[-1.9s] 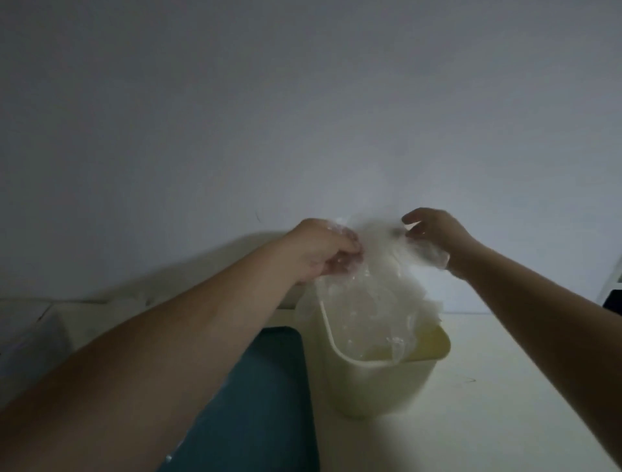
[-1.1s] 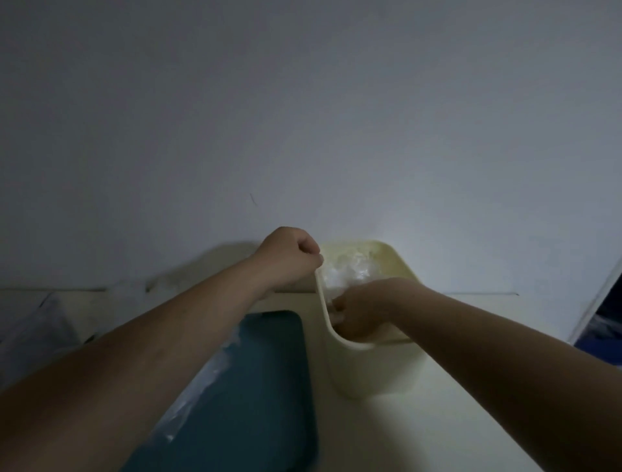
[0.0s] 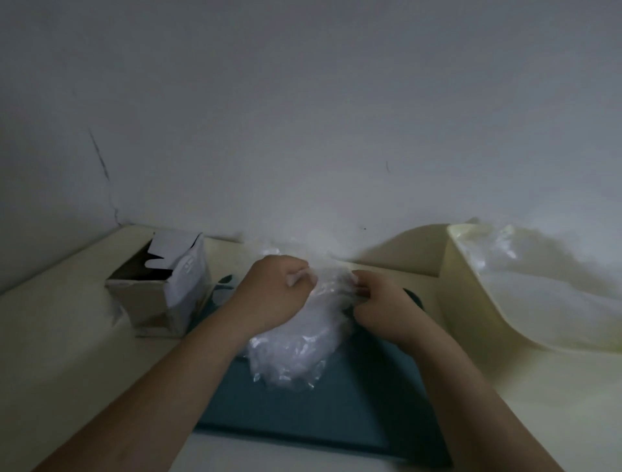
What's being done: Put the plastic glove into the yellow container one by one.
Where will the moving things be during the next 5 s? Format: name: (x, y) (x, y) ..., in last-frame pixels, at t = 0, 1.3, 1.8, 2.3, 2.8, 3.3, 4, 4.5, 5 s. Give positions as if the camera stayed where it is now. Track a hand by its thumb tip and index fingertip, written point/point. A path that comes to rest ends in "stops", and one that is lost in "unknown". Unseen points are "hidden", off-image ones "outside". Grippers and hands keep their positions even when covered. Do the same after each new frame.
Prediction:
clear plastic glove: (321, 302) (341, 309) (343, 358) (354, 376) (330, 340) (342, 313) (333, 310) (443, 297) (530, 284)
clear plastic glove: hidden hidden hidden (295, 308) (287, 304) (294, 301) (289, 295) (354, 266) (459, 204)
left hand: (312, 276)/(304, 294) (329, 266)/(327, 284) (309, 273)/(305, 263) (297, 266)/(301, 271) (321, 256)/(326, 267) (296, 224)/(321, 251) (287, 255)/(306, 271) (370, 188)/(381, 195) (474, 138)/(499, 149)
right hand: (358, 312)/(335, 293) (345, 263)/(341, 278) (341, 300)/(344, 312) (334, 316)/(354, 328) (343, 281)/(337, 282) (353, 261)/(353, 281) (340, 275)/(327, 285) (449, 228)/(440, 240) (524, 245)/(554, 257)

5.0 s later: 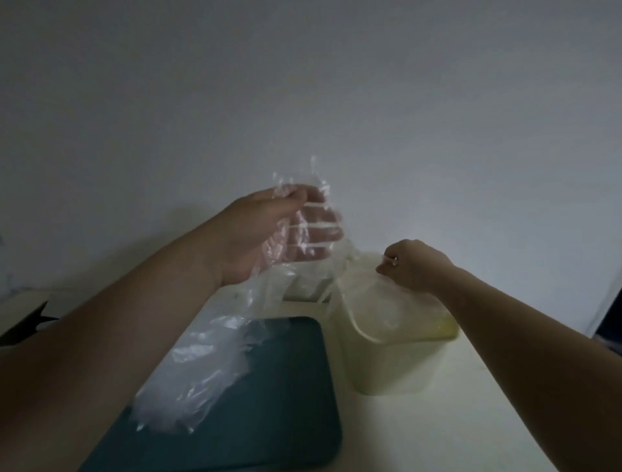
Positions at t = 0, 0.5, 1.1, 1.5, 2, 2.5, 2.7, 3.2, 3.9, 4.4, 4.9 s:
clear plastic glove: (384, 297) (418, 313) hidden hidden hidden hidden hidden hidden hidden hidden hidden
clear plastic glove: (301, 243) (390, 290) (367, 286) hidden hidden hidden hidden hidden hidden hidden hidden
clear plastic glove: hidden hidden hidden hidden (210, 352) (199, 305) (211, 317) (196, 322) (250, 390) (203, 355) (220, 363)
clear plastic glove: hidden hidden hidden hidden hidden hidden hidden hidden (202, 354) (172, 346) (181, 339)
left hand: (302, 198)/(320, 204) (373, 264)/(374, 256) (323, 259)/(326, 251) (286, 304)/(291, 301) (211, 347)/(197, 363) (201, 293)/(204, 296) (207, 295)/(211, 301) (196, 286)/(204, 291) (199, 335)/(197, 343) (192, 296)/(213, 294) (172, 275)/(201, 280)
right hand: (379, 268)/(395, 274) (448, 216)/(431, 201) (346, 324)/(349, 322) (354, 282)/(350, 273) (254, 316)/(242, 311) (215, 310)/(216, 290) (232, 295)/(229, 307) (232, 279)/(226, 292) (221, 345)/(239, 354) (216, 296)/(214, 292) (230, 314)/(226, 318)

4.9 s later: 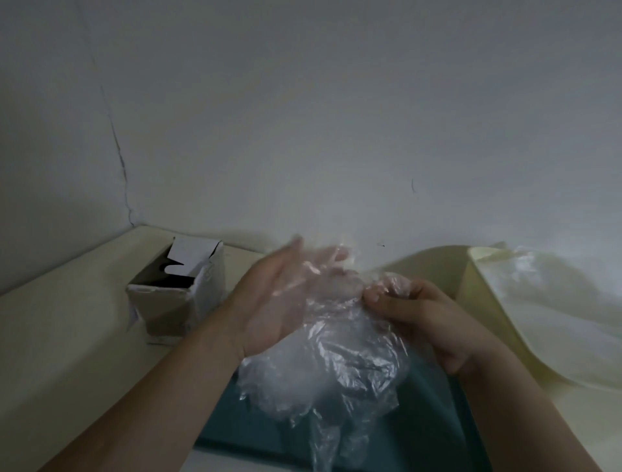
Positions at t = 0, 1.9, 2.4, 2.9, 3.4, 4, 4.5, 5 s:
clear plastic glove: (364, 360) outside hidden hidden hidden hidden hidden hidden
clear plastic glove: (311, 316) (582, 246) (542, 316) (516, 292) hidden hidden hidden hidden
clear plastic glove: hidden hidden hidden hidden (327, 349) (331, 314) (335, 326) (331, 303)
left hand: (310, 242)/(333, 252) (604, 159)/outside (545, 257)/(533, 241) (487, 257)/(482, 250) (362, 336)/(345, 318) (333, 262)/(336, 270) (340, 265)/(349, 284) (310, 271)/(315, 272)

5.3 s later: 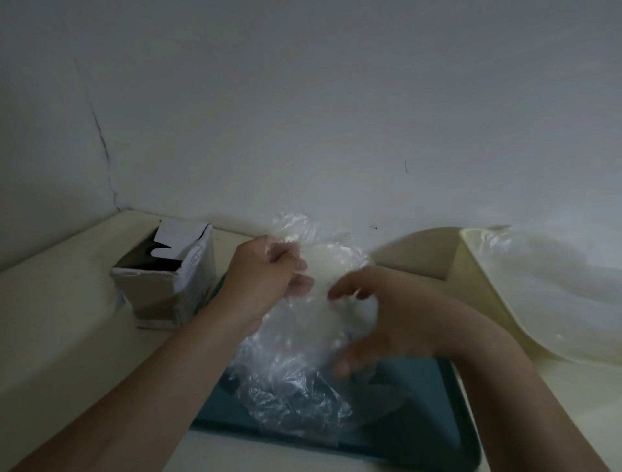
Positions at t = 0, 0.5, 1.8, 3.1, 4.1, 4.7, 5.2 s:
clear plastic glove: (311, 292) (323, 281) (317, 291) (548, 232) (553, 281) (550, 324) hidden
clear plastic glove: hidden (377, 327) (362, 273) (538, 292) hidden hidden hidden
clear plastic glove: (311, 399) (311, 399) (311, 399) (311, 399) (311, 399) (311, 399) (310, 372)
left hand: (294, 249)/(296, 252) (312, 235)/(316, 232) (315, 250)/(308, 259) (520, 207)/(523, 225) (480, 226)/(482, 209) (434, 327)/(425, 320) (364, 359)/(359, 369)
right hand: (333, 369)/(325, 293) (363, 264)/(351, 271) (382, 233)/(363, 251) (553, 227)/(555, 237) (495, 297)/(489, 240) (513, 283)/(501, 265) (379, 282)/(374, 293)

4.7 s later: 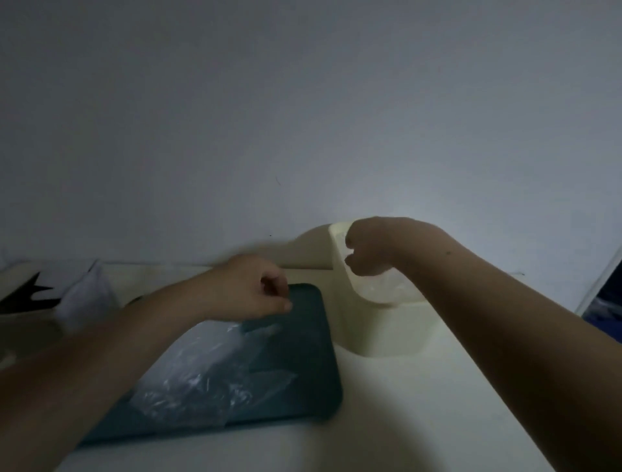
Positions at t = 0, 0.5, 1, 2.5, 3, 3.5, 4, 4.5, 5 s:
clear plastic glove: (214, 384) (210, 374) (227, 311) (250, 348) (226, 358) (227, 342) (230, 322) (210, 339) (216, 325)
clear plastic glove: hidden hidden hidden (184, 354) (171, 322) (170, 328) (185, 311) stops
left hand: (292, 306)/(287, 302) (248, 347)/(241, 357) (193, 265)/(211, 275) (203, 334)/(207, 313) (169, 260)/(179, 268) (182, 250)/(206, 267) (182, 253)/(203, 254) (196, 265)/(205, 265) (194, 256)/(207, 260)
right hand: (351, 258)/(349, 246) (246, 279)/(248, 290) (230, 280)/(239, 293) (242, 293)/(238, 301) (221, 309)/(213, 318) (218, 292)/(220, 296) (242, 275)/(237, 285) (214, 280)/(208, 280) (230, 266)/(226, 269)

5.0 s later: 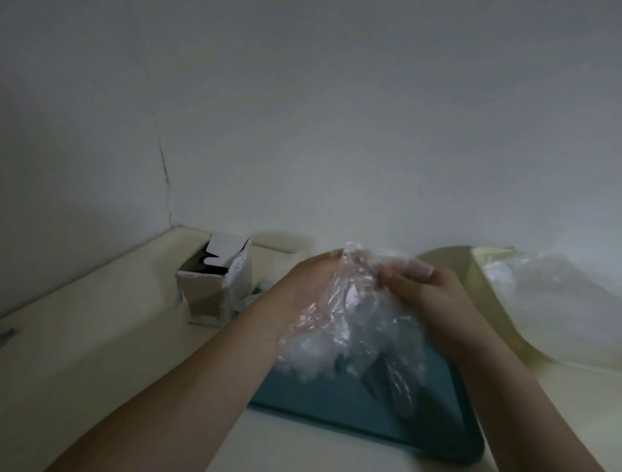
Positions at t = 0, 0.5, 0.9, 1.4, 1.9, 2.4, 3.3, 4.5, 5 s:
clear plastic glove: (379, 331) (469, 287) (572, 296) outside hidden hidden hidden hidden hidden
clear plastic glove: (330, 307) (349, 268) (425, 230) (596, 259) (537, 298) (525, 285) hidden hidden hidden
clear plastic glove: hidden hidden hidden hidden hidden hidden (359, 326) (368, 318) (396, 332)
left hand: (348, 255)/(358, 261) (362, 210)/(365, 211) (450, 201)/(449, 191) (592, 199)/(598, 190) (525, 252)/(518, 226) (482, 251)/(477, 240) (361, 337)/(364, 326) (366, 269)/(371, 273) (351, 268)/(357, 270)
right hand: (386, 273)/(379, 275) (476, 242)/(466, 252) (544, 246)/(561, 262) (600, 221)/(597, 219) (518, 307)/(514, 270) (509, 336)/(497, 320) (381, 307)/(366, 300) (381, 281)/(377, 289) (386, 275)/(388, 300)

